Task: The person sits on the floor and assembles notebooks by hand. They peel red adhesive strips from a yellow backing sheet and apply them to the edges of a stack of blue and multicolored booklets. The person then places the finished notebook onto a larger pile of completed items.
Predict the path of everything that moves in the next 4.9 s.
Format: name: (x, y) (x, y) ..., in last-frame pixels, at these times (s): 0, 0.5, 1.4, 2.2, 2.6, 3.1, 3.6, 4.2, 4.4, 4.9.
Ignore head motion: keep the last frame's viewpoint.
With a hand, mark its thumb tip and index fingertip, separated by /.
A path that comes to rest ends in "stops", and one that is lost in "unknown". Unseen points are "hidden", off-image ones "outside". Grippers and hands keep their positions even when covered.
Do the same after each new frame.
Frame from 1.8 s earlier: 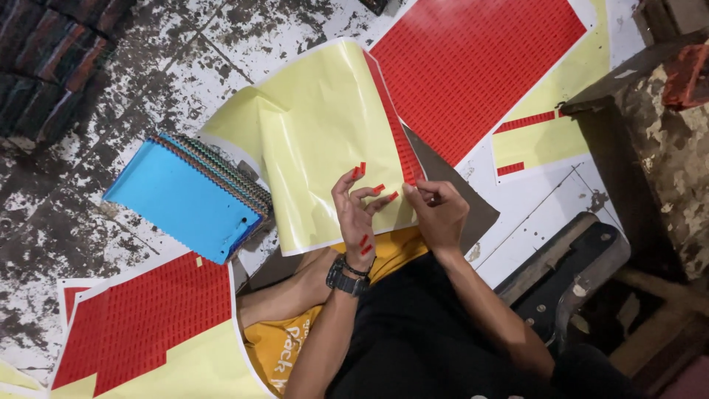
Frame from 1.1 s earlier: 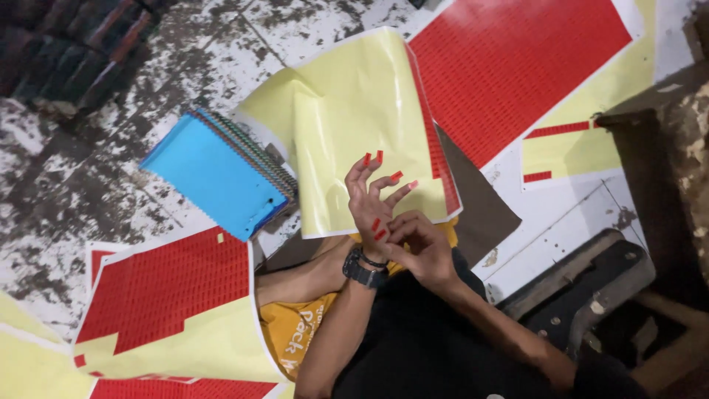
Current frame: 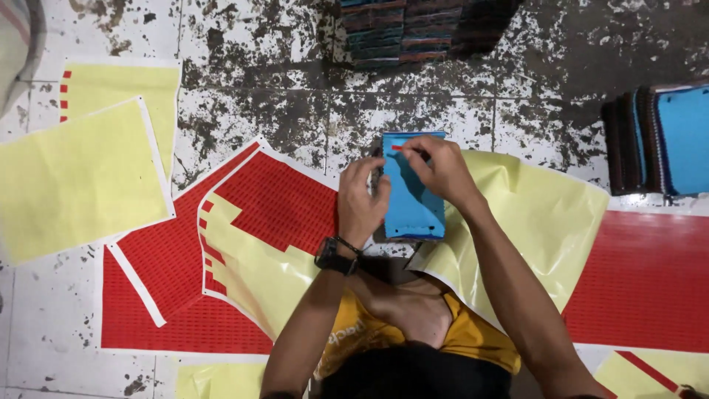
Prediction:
small red sticker: hidden hidden hidden (374, 191) hidden hidden hidden (362, 178) stops
left hand: (385, 176)/(384, 159) (374, 164)/(383, 154) (377, 159)/(391, 140) (382, 159)/(388, 129) (373, 155)/(385, 142) (378, 152)/(391, 143) (378, 156)/(393, 143) (366, 146)/(370, 117) (372, 147)/(378, 120) (366, 152)/(385, 143)
right hand: (407, 152)/(404, 150) (402, 143)/(398, 141) (404, 140)/(405, 133) (401, 154)/(399, 148) (401, 144)/(397, 141) (400, 149)/(396, 145) (404, 137)/(408, 139) (401, 161)/(400, 152) (401, 150)/(397, 146) (401, 143)/(398, 144)

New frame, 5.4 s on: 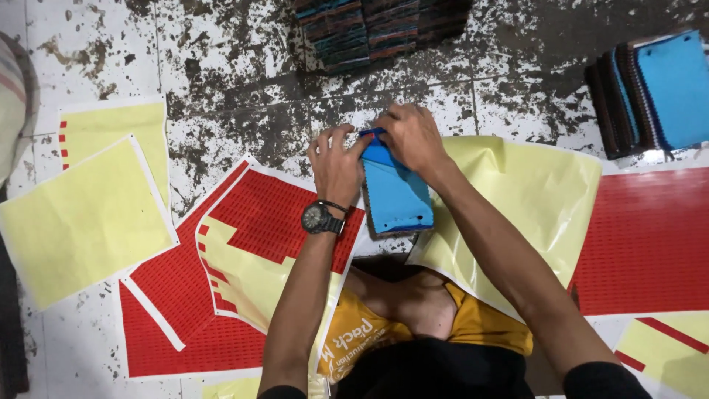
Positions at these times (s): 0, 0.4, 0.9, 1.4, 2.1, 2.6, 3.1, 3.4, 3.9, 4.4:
small red sticker: hidden (359, 147) (368, 150) (372, 138) (371, 138) (373, 138) hidden hidden hidden hidden
small red sticker: (347, 169) (345, 168) hidden hidden hidden hidden (353, 171) (359, 166) (370, 163) (371, 138)
left hand: (351, 151)/(366, 140) (340, 150)/(336, 121) (348, 153)/(353, 124) (349, 157)/(362, 147) (357, 148)/(368, 143) (353, 151)/(368, 143) (351, 148)/(349, 122) (355, 133)/(354, 118) (350, 127)/(350, 123) (349, 152)/(357, 146)
right hand: (381, 136)/(381, 128) (385, 167)/(383, 161) (379, 150)/(376, 151) (381, 141)/(379, 142) (385, 131)/(388, 135) (385, 134)/(390, 138) (377, 157)/(374, 151) (371, 161)/(366, 159) (375, 160)/(372, 163) (380, 140)/(380, 141)

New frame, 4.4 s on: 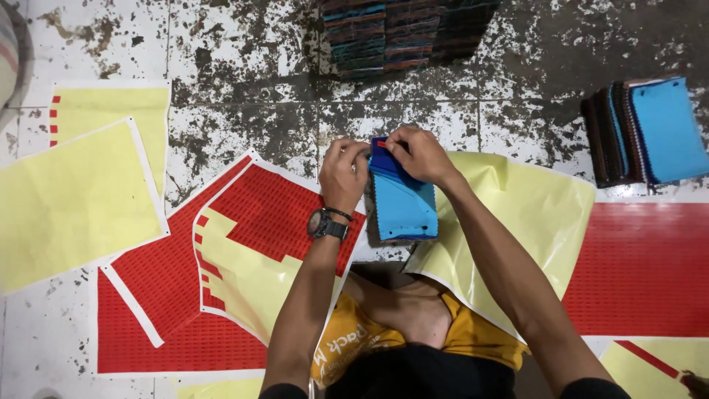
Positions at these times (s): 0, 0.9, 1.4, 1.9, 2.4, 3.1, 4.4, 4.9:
small red sticker: hidden (358, 178) (378, 166) (381, 146) (383, 145) hidden hidden hidden
small red sticker: hidden (354, 188) hidden hidden hidden hidden (382, 144) (383, 142)
left hand: (359, 154)/(368, 149) (357, 148)/(362, 130) (371, 124)/(378, 123) (357, 150)/(364, 143) (370, 156)/(379, 149) (354, 162)/(363, 151) (360, 153)/(370, 148) (369, 155)/(380, 146)
right hand: (389, 145)/(389, 146) (397, 150)/(403, 155) (388, 166)/(380, 166) (388, 149)/(387, 149) (392, 155)/(397, 147) (397, 161)/(402, 161) (388, 150)/(385, 149) (399, 148)/(402, 132)

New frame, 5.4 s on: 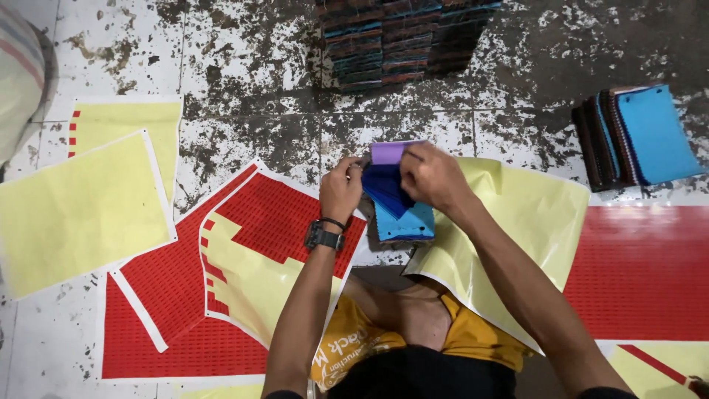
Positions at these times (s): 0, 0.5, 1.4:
left hand: (354, 170)/(362, 163) (362, 167)/(369, 163) (377, 162)/(380, 154)
right hand: (402, 173)/(409, 172) (384, 209)/(391, 178) (409, 200)/(399, 200)

